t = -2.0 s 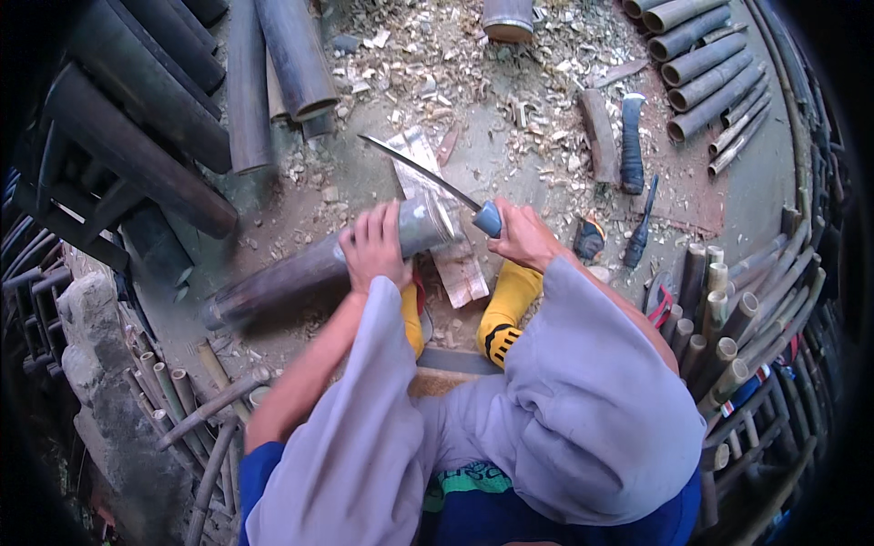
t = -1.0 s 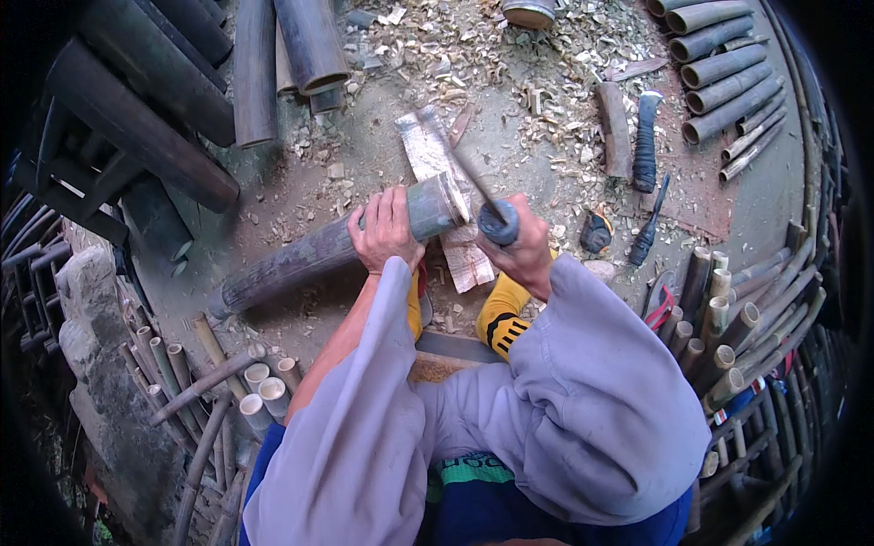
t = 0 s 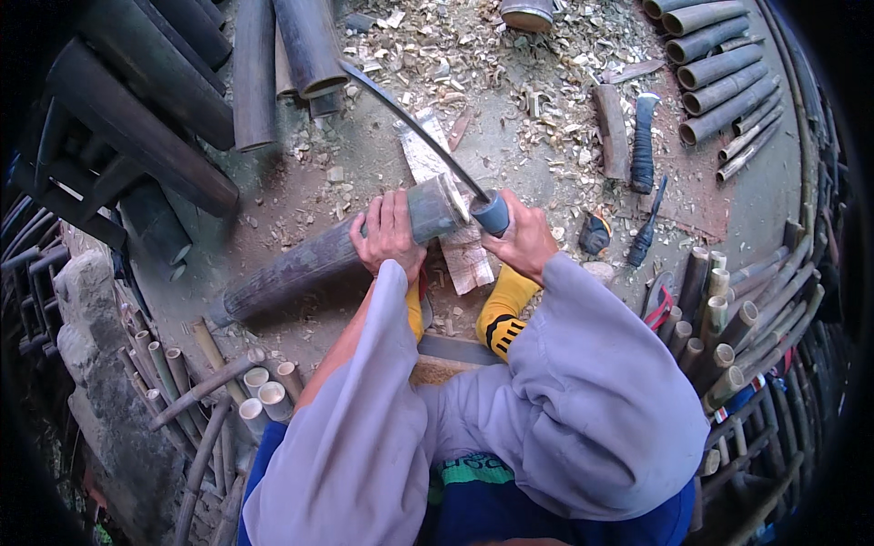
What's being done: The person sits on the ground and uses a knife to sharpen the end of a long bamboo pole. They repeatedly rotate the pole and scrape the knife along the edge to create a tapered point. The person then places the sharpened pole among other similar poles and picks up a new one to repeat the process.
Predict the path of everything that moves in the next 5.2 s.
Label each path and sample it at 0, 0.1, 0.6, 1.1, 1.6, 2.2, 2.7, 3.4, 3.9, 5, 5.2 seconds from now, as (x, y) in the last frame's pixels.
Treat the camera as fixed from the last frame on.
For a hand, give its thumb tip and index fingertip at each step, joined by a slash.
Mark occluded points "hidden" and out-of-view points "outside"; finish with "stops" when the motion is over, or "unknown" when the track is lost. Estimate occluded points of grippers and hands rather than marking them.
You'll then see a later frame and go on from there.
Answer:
long knife with blue handle: (430, 143) (457, 159) (451, 156) (429, 162) (410, 134) (451, 160) (693, 197) (683, 224) stops
thick grey bamboo pole: (341, 248) (339, 248) (341, 250) (342, 254) (343, 255) (339, 253) (358, 247) (335, 253) (335, 156) outside outside
pale flat wooden plank: (444, 203) (444, 203) (444, 203) (444, 203) (444, 203) (444, 203) (444, 203) (444, 203) (444, 203) (464, 149) (495, 104)
left hand: (409, 228)/(405, 189) (407, 229)/(400, 190) (414, 249)/(399, 193) (416, 231)/(394, 190) (413, 234)/(392, 193) (409, 237)/(390, 196) (368, 261)/(347, 209) (316, 292)/(287, 256) (356, 243)/(340, 192) (362, 234)/(354, 218) (334, 183)/(321, 171)
right hand: (488, 233)/(495, 200) (482, 230)/(487, 201) (492, 224)/(499, 200) (488, 238)/(493, 212) (480, 244)/(490, 215) (495, 241)/(496, 212) (645, 227)/(663, 231) (685, 273)/(702, 274) (651, 304)/(673, 297) (492, 192)/(487, 139) (540, 128)/(523, 85)

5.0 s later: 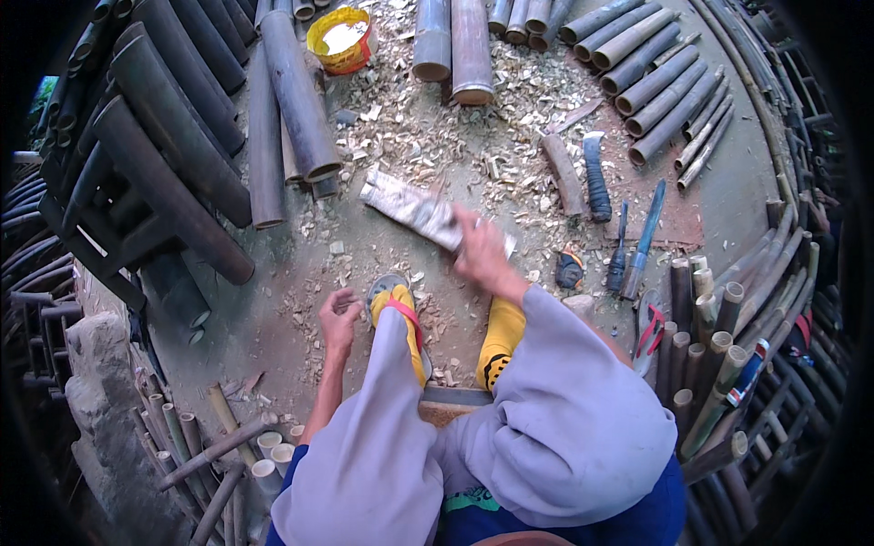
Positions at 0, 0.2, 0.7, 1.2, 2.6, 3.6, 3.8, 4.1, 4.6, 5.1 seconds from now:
pale flat wooden plank: (434, 218) (454, 176) (445, 186) (331, 243) (305, 360) (306, 358) (302, 345) (276, 344) hidden hidden
brown wooden block: (563, 175) (563, 175) (563, 175) (557, 171) (463, 74) (441, 249) (459, 174) (445, 177) stops
left hand: (360, 302)/(352, 290) (332, 259)/(321, 250) (321, 156)/(295, 162) (358, 274)/(338, 248) (320, 362)/(301, 351) (318, 359)/(295, 354) (311, 340)/(278, 336) (292, 276)/(265, 268) (306, 124)/(277, 112) (318, 95)/(273, 69)
right hand: (467, 253)/(453, 208) (498, 190)/(476, 155) (472, 227)/(486, 183) (542, 204)/(559, 177) (459, 81)/(471, 80) (473, 249)/(458, 219) (486, 195)/(473, 162) (502, 251)/(499, 222) (550, 307)/(553, 293) (496, 152)/(495, 142)

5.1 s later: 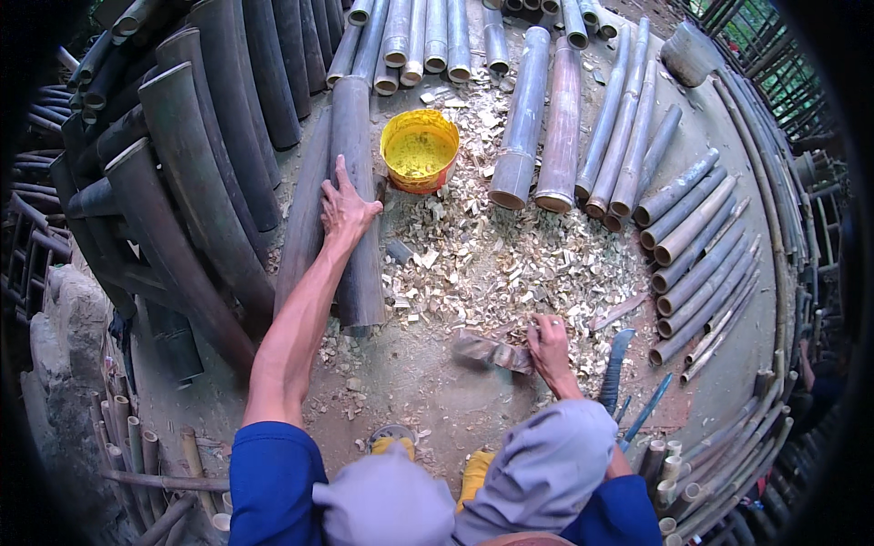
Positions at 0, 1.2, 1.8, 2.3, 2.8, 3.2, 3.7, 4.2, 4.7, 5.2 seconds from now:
long grey bamboo pole: (397, 30) (397, 30) (397, 30) (397, 30) (397, 30) (397, 30) (397, 30) (397, 30) (438, 91) (434, 172)
long grey bamboo pole: (436, 34) (436, 34) (436, 34) (433, 38) (428, 17) (421, 11) (444, 30) (436, 30) (473, 101) (502, 190)
left hand: (374, 206)/(333, 155) (372, 222)/(332, 168) (370, 226)/(329, 173) (371, 232)/(330, 180) (373, 235)/(333, 182) (374, 235)/(334, 182) (376, 231)/(337, 179) (377, 231)/(338, 178) (364, 206)/(334, 173) (462, 255)/(468, 260)
right hand: (533, 329)/(536, 318) (530, 293)/(528, 253) (518, 289)/(518, 275) (435, 71)/(428, 60) (438, 44)/(438, 31) (410, 42)/(436, 30) (425, 78)/(440, 52) (421, 70)/(433, 54) (502, 226)/(513, 192) (522, 343)/(541, 301)

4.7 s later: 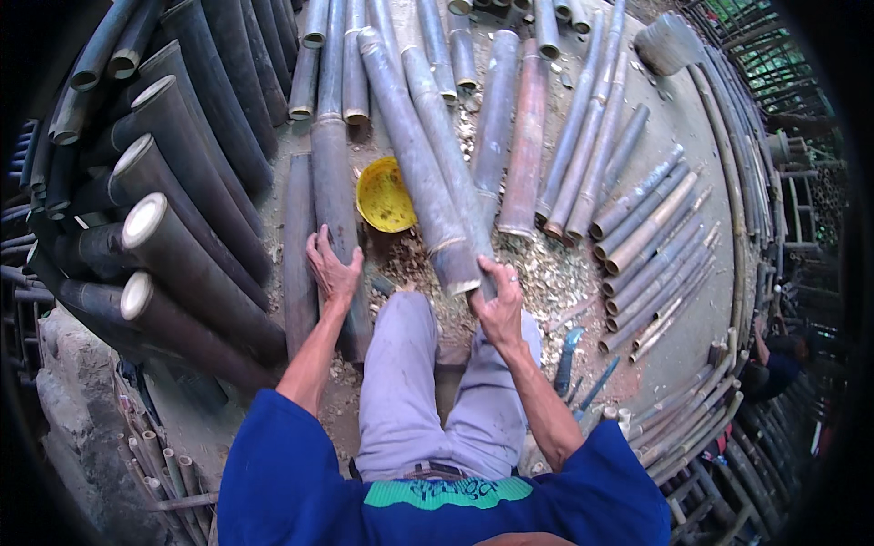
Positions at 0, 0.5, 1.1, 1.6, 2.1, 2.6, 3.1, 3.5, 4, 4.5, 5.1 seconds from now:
long grey bamboo pole: (417, 161) (426, 258) (502, 283) (611, 319) (608, 314) (642, 279) stops
long grey bamboo pole: (449, 164) (477, 267) (539, 317) (628, 354) (622, 343) (654, 296) stops
left hand: (354, 251)/(323, 227) (445, 313)/(448, 308) (473, 396)/(465, 362) (552, 388)/(554, 353) (558, 363)/(550, 343) (549, 343)/(548, 321) (328, 230)/(304, 211) (354, 213)/(308, 198) (356, 218)/(309, 201) (358, 225)/(313, 207) (363, 227)/(320, 205)
right hand: (475, 287)/(484, 257) (490, 377)/(504, 340) (489, 435)/(492, 394) (539, 419)/(542, 398) (552, 382)/(546, 371) (567, 340)/(577, 346) (511, 355)/(519, 341) (520, 339)/(526, 331) (470, 218)/(472, 207) (436, 100)/(450, 77) (430, 109)/(456, 82)

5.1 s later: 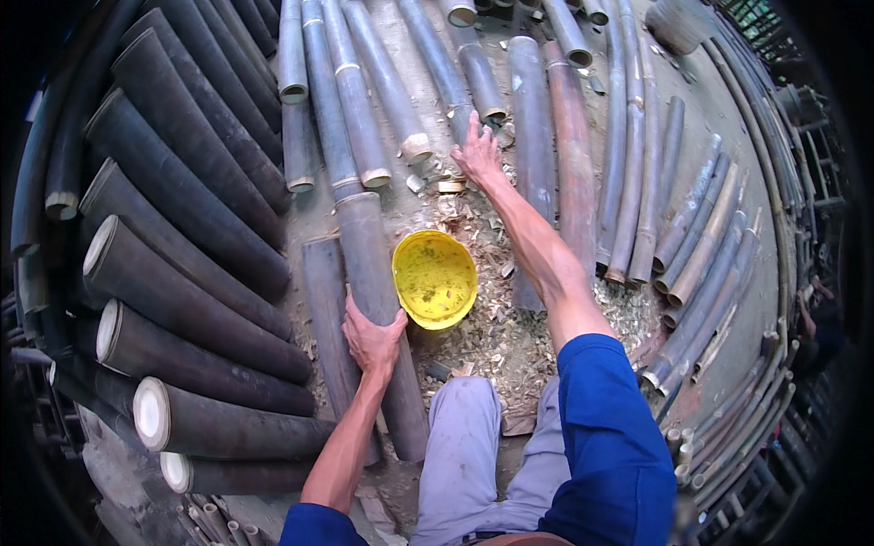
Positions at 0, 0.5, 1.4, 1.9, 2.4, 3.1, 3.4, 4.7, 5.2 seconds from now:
blue-grey bamboo pole: (438, 66) (435, 76) (432, 86) stops
purplish bamboo pole with pale ring: (477, 68) (477, 68) (477, 80) (495, 193) (540, 307) (689, 334) (709, 302) (696, 304) (696, 304)
left hand: (403, 313)/(349, 293) (405, 313)/(350, 292) (405, 315)/(351, 295) (400, 306)/(347, 289) (396, 296)/(342, 283) (386, 293)/(337, 282) (391, 296)/(340, 282) (407, 304)/(353, 288) (407, 303)/(352, 290)
right hand: (453, 148)/(478, 110) (448, 155)/(452, 118) (486, 152)/(494, 136) (497, 304)/(497, 290) (523, 441)/(532, 409) (630, 391)/(634, 385) (651, 361)/(675, 354) (414, 262)/(410, 245) (445, 284)/(439, 270)

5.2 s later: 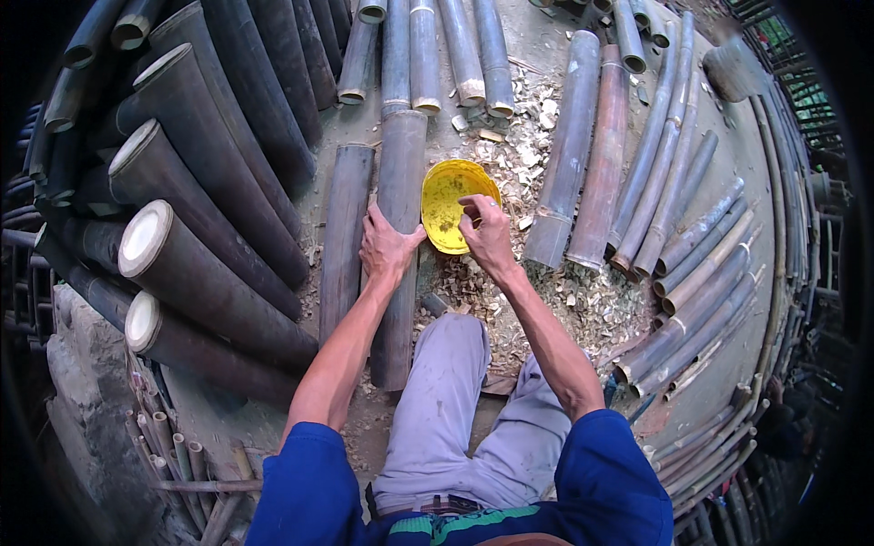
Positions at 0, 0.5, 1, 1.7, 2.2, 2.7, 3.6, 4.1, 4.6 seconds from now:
dark grey bamboo pole: (358, 57) (358, 57) (358, 51) (372, 47) (388, 59) (380, 67) (468, 187) (556, 259) (552, 258)
left hand: (423, 228)/(372, 203) (410, 221)/(370, 195) (363, 93)/(334, 80) (363, 85)/(380, 101) (404, 112)/(372, 105) (391, 130)/(361, 119) (504, 396)/(488, 356) (512, 439)/(510, 404) (512, 434)/(508, 402)
right hand: (465, 216)/(463, 201) (520, 182)/(519, 174) (483, 237)/(491, 225) (485, 230)/(490, 221) (485, 230)/(491, 221) (484, 231)/(490, 221) (508, 245)/(504, 222) (528, 317)/(564, 273) (530, 320)/(558, 279)

